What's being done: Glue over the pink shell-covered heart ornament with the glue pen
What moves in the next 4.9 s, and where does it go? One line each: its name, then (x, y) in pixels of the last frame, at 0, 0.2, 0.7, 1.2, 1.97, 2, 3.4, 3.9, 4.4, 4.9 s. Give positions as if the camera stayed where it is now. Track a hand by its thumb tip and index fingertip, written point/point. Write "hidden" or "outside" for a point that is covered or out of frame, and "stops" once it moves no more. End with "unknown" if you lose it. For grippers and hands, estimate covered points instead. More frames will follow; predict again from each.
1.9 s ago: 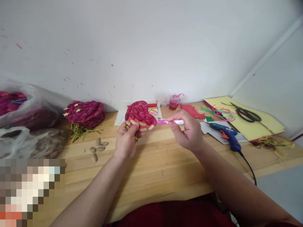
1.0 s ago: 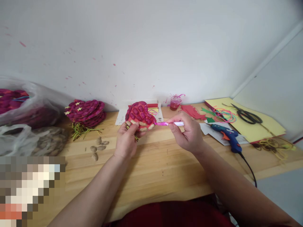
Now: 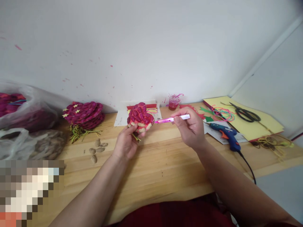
pink and white glue pen: (172, 119) (176, 116) (175, 117) (177, 116) (174, 117) (175, 117) (172, 117) (164, 125) (163, 128) (164, 124)
left hand: (137, 125)/(138, 124) (139, 125)/(140, 123) (140, 127)/(141, 124) (140, 127)/(140, 124) (139, 126)/(140, 124) (139, 126)/(140, 124) (143, 123)/(136, 121) stops
right hand: (175, 117)/(173, 117) (179, 113)/(177, 115) (180, 112)/(177, 115) (181, 111)/(178, 114) (177, 114)/(175, 116) (177, 114)/(175, 116) (173, 117)/(172, 116) (165, 124)/(164, 124) (163, 127)/(161, 129) (165, 125)/(163, 126)

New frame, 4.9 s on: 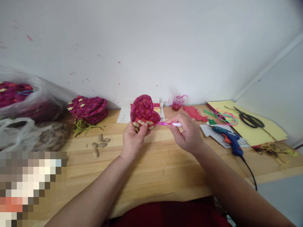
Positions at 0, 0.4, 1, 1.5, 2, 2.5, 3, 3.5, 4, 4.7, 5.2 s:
pink and white glue pen: (169, 124) (172, 122) (172, 121) (168, 124) (169, 124) (170, 121) (186, 95) (183, 96) (193, 95) (166, 127) (166, 128)
right hand: (170, 125)/(168, 126) (171, 123)/(170, 124) (172, 122)/(171, 123) (170, 123)/(169, 124) (170, 123)/(168, 124) (171, 122)/(169, 122) (187, 91)/(188, 92) (181, 93)/(183, 96) (193, 92)/(194, 95) (167, 129)/(164, 127) (168, 130)/(165, 128)

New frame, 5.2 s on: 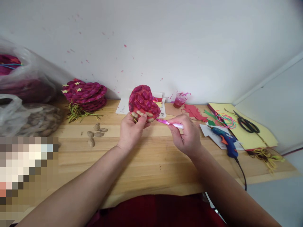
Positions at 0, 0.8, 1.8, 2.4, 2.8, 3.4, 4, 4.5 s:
pink shell-covered heart ornament: (143, 104) (143, 107) (144, 110) (148, 111) (149, 111) (149, 105) (148, 103) (145, 107)
pink and white glue pen: (169, 124) (170, 123) (174, 120) (179, 117) (181, 116) (183, 117) (183, 117) (178, 120)
left hand: (150, 112)/(147, 113) (148, 113)/(145, 114) (143, 116)/(144, 116) (144, 118)/(147, 116) (145, 119)/(148, 117) (152, 115)/(143, 115) (150, 113)/(144, 116) (147, 113)/(144, 116)
right hand: (170, 125)/(168, 123) (171, 124)/(169, 123) (177, 122)/(176, 119) (185, 117)/(183, 115) (188, 116)/(186, 114) (189, 115)/(186, 114) (190, 115)/(186, 114) (182, 120)/(180, 117)

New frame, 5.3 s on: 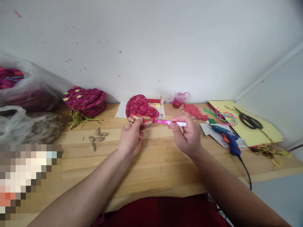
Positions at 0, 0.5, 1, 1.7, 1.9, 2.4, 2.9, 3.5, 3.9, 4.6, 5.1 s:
pink shell-covered heart ornament: (141, 110) (141, 110) (140, 109) (142, 111) (142, 111) (142, 111) (142, 108) (143, 106) stops
pink and white glue pen: (170, 123) (175, 118) (171, 120) (175, 117) (172, 121) (173, 122) (174, 119) (180, 114) (181, 114) (178, 118) (181, 112)
left hand: (145, 117)/(143, 119) (146, 116)/(143, 119) (146, 116)/(142, 118) (143, 118)/(141, 119) (142, 118)/(141, 120) (144, 118)/(142, 119) (147, 115)/(143, 118) (149, 116)/(144, 117) (149, 116)/(144, 118) (148, 115)/(146, 119) (147, 115)/(147, 114)
right hand: (173, 123)/(172, 120) (177, 118)/(177, 116) (174, 122)/(173, 119) (178, 119)/(177, 116) (176, 122)/(175, 119) (176, 122)/(174, 119) (177, 120)/(176, 118) (186, 111)/(184, 113) (185, 112)/(183, 113) (180, 120)/(178, 117) (186, 111)/(185, 110)

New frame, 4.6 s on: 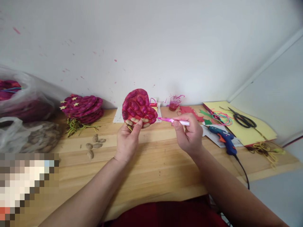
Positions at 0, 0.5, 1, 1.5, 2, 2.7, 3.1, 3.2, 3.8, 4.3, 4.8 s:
pink shell-covered heart ornament: (139, 109) (138, 111) (138, 110) (138, 111) (139, 110) (145, 112) (145, 112) (143, 112) (140, 113) (141, 114) (143, 114)
pink and white glue pen: (173, 121) (176, 116) (178, 99) (182, 97) (172, 125) (167, 130) (169, 128) (169, 128) (173, 124) (177, 124) (177, 124)
left hand: (144, 120)/(142, 123) (143, 120)/(143, 119) (142, 118)/(142, 118) (142, 118)/(142, 117) (144, 119)/(144, 118) (147, 124)/(146, 121) (147, 123)/(146, 121) (146, 122)/(145, 121) (141, 121)/(140, 124) (140, 123)/(139, 124) (139, 124)/(139, 124)
right hand: (174, 123)/(173, 121) (180, 114)/(179, 113) (176, 97)/(179, 99) (183, 93)/(183, 95) (175, 125)/(174, 123) (167, 132)/(165, 131) (169, 130)/(167, 129) (171, 129)/(169, 128) (176, 127)/(175, 124) (179, 126)/(178, 122) (182, 125)/(180, 122)

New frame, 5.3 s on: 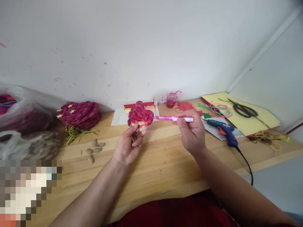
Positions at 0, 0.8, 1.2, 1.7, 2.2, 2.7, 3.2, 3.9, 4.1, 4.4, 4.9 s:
pink and white glue pen: (174, 119) (173, 119) (173, 119) (172, 120) (169, 124) (169, 122) (172, 120) (172, 121) (171, 121) (168, 124) (175, 114)
right hand: (179, 119)/(176, 118) (178, 118)/(176, 117) (179, 117)/(176, 116) (177, 121)/(175, 117) (171, 126)/(169, 123) (174, 122)/(172, 120) (176, 121)/(174, 119) (176, 122)/(173, 119) (175, 122)/(173, 119) (173, 125)/(170, 121) (180, 111)/(180, 110)

